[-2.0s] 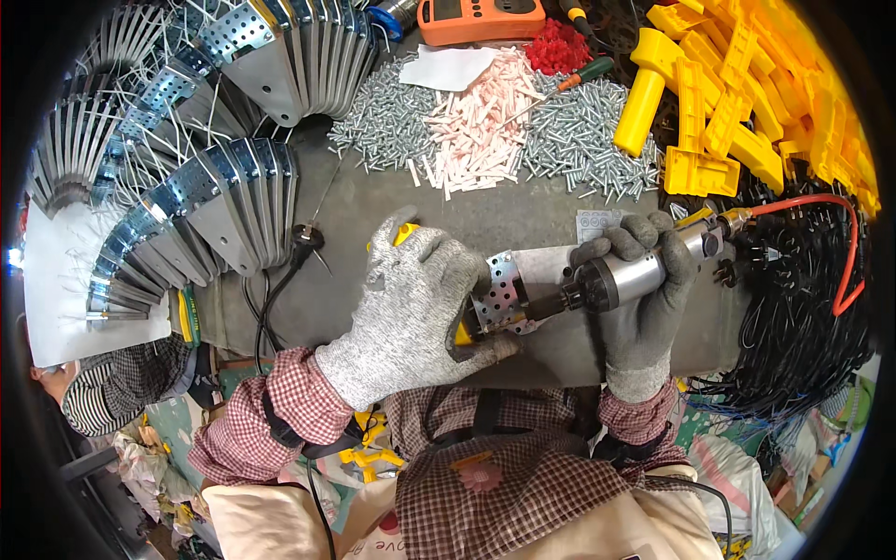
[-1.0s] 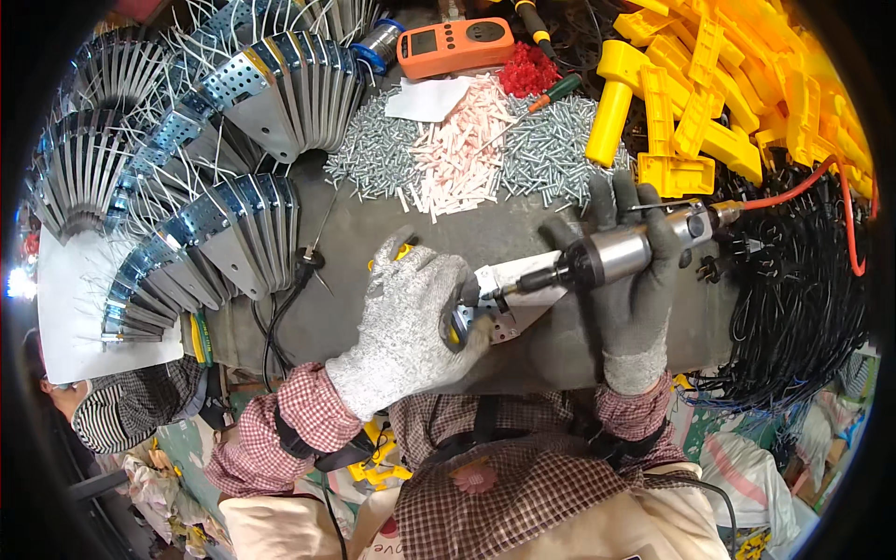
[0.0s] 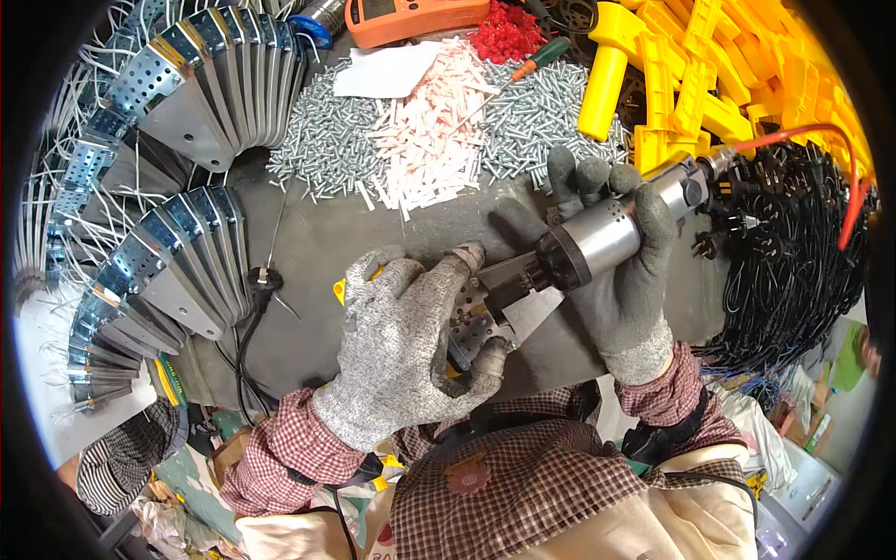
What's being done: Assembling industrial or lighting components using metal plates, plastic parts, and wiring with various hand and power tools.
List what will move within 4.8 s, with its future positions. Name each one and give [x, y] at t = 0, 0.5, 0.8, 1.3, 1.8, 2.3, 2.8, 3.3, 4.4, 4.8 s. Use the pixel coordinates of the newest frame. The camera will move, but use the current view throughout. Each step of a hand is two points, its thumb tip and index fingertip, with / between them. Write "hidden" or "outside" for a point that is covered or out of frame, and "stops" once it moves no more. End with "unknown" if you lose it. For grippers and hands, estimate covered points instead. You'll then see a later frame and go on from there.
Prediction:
silver pneumatic screwdriver: [602, 235] [617, 260] [599, 251] [576, 248] [575, 251] [710, 287] [652, 297] [660, 294] [690, 174] [697, 213]
assembled yellow-handled heating tool with cord: [459, 329] [473, 323] [466, 321] [430, 324] [437, 326] [450, 352] [452, 339] [448, 341] [399, 414] [342, 418]
left hand: [478, 344]/[466, 252] [451, 329]/[452, 276] [472, 340]/[471, 251] [379, 388]/[348, 346] [370, 388]/[359, 348] [368, 416]/[355, 364] [395, 406]/[371, 352] [396, 406]/[369, 352] [357, 465]/[297, 436] [360, 450]/[360, 442]
right hand: [659, 195]/[632, 179] [675, 216]/[636, 169] [638, 204]/[603, 160] [607, 194]/[577, 162] [607, 197]/[582, 156] [772, 270]/[765, 189] [703, 276]/[695, 198] [711, 279]/[689, 202] [676, 170]/[702, 141] [696, 175]/[705, 144]

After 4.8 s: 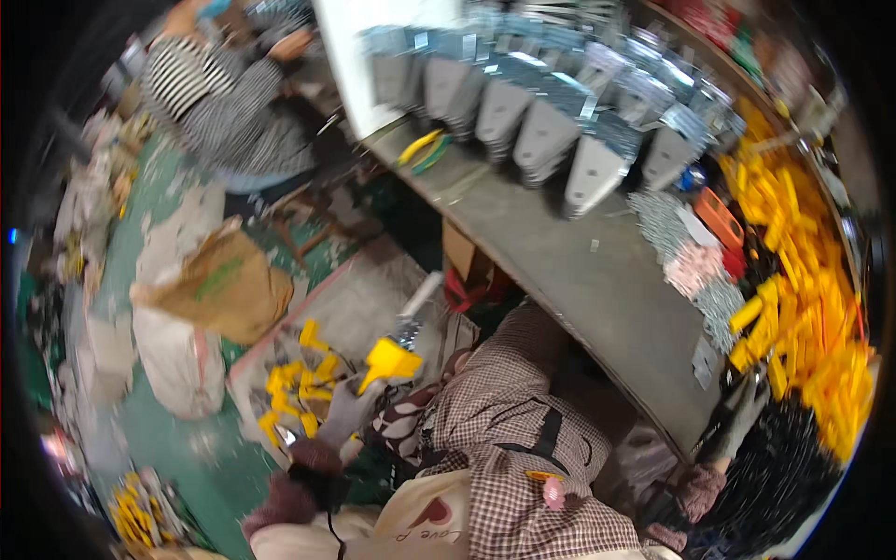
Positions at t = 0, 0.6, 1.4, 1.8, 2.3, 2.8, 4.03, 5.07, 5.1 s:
silver pneumatic screwdriver: [742, 392] [739, 382] [747, 374] [747, 378] [747, 382] stops
perforated metal heating plate: hidden hidden [688, 287] [659, 353] [669, 347] [667, 345] [692, 346] [706, 333] [706, 333]
yellow plastic handle housing: [759, 301] [759, 301] [759, 301] [759, 301] [759, 301] [759, 301] [759, 301] [759, 359] [704, 383]
black plastic spacer: hidden hidden hidden hidden hidden [700, 331] [614, 304] [681, 321] [680, 321]
left hand: [380, 381]/[379, 378] [494, 306]/[479, 298] [653, 245]/[685, 227] [626, 373]/[652, 325] [635, 378]/[658, 307] [633, 307]/[652, 270] [614, 337]/[627, 289] [657, 364]/[692, 277] [676, 364]/[710, 273]
right hand: [750, 377]/[760, 370] [752, 368]/[757, 363] [762, 370]/[771, 362] [740, 298]/[744, 289] [748, 264]/[757, 250] [711, 335]/[716, 328] [624, 334]/[630, 320] [751, 348]/[773, 331] [714, 367]/[739, 342]

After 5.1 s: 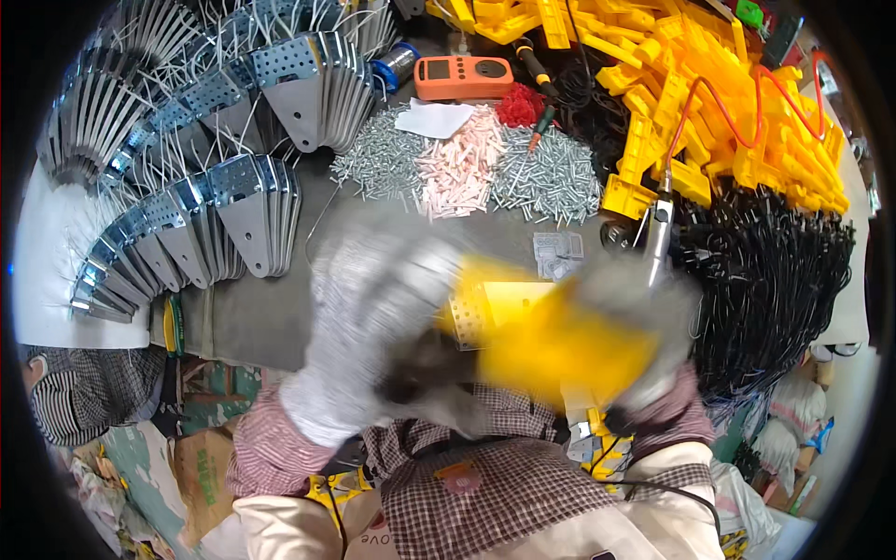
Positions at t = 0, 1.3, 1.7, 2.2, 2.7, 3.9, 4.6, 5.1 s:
silver pneumatic screwdriver: [658, 241] [658, 241] [658, 241] [658, 241] [658, 241] [658, 241] [654, 241] [583, 264]
perforated metal heating plate: [490, 308] [478, 328] [477, 311] [489, 306] [488, 308] [482, 300] [487, 310] [492, 315]
yellow plastic handle housing: [553, 340] [416, 344] [419, 345] [423, 340] [422, 341] [425, 352] stops
left hand: [460, 387]/[417, 247] [422, 413]/[460, 336] [435, 418]/[466, 331] [430, 409]/[465, 334] [426, 409]/[459, 332] [435, 421]/[456, 307] [440, 415]/[467, 337] [439, 416]/[465, 336]
right hand: [549, 323]/[574, 258] [464, 320]/[464, 306] [461, 307]/[462, 257] [560, 209]/[574, 185] [552, 189]/[559, 172] [475, 353]/[471, 333] [636, 267]/[673, 236] [632, 238]/[622, 217]

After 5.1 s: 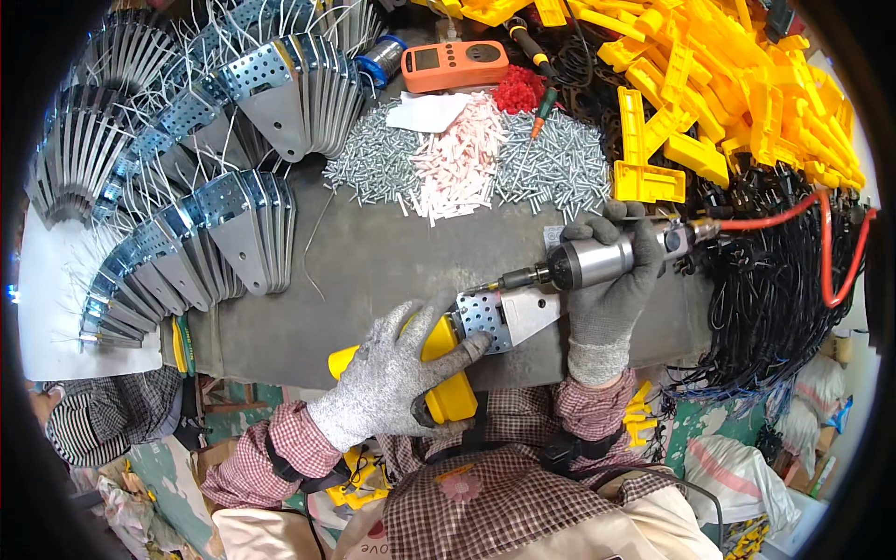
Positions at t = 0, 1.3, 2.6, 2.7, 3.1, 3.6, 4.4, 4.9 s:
silver pneumatic screwdriver: [599, 260] [606, 284] [677, 222] stops
perforated metal heating plate: [505, 316] [499, 298] [436, 326] [426, 327] [446, 319] stops
yellow plastic handle housing: [438, 357] [443, 365] [499, 354] [495, 348] [520, 318] stops
black plastic spacer: [456, 326] hidden [474, 335] [465, 335] [497, 312] stops
black power cord with plug: hidden hidden hidden hidden hidden hidden [696, 145] [648, 170]
left hand: [455, 423]/[478, 341] [466, 419]/[465, 313] [459, 246]/[441, 232] [464, 217]/[451, 202] [451, 203]/[445, 181] [448, 202]/[447, 183] [436, 269]/[444, 266] [398, 293]/[422, 273]
right hand: [651, 229]/[640, 206] [648, 248]/[641, 224] [529, 384]/[501, 331] [519, 384]/[491, 344] [614, 144]/[623, 108] [804, 261]/[815, 251] [695, 143]/[689, 118] [621, 364]/[621, 354]

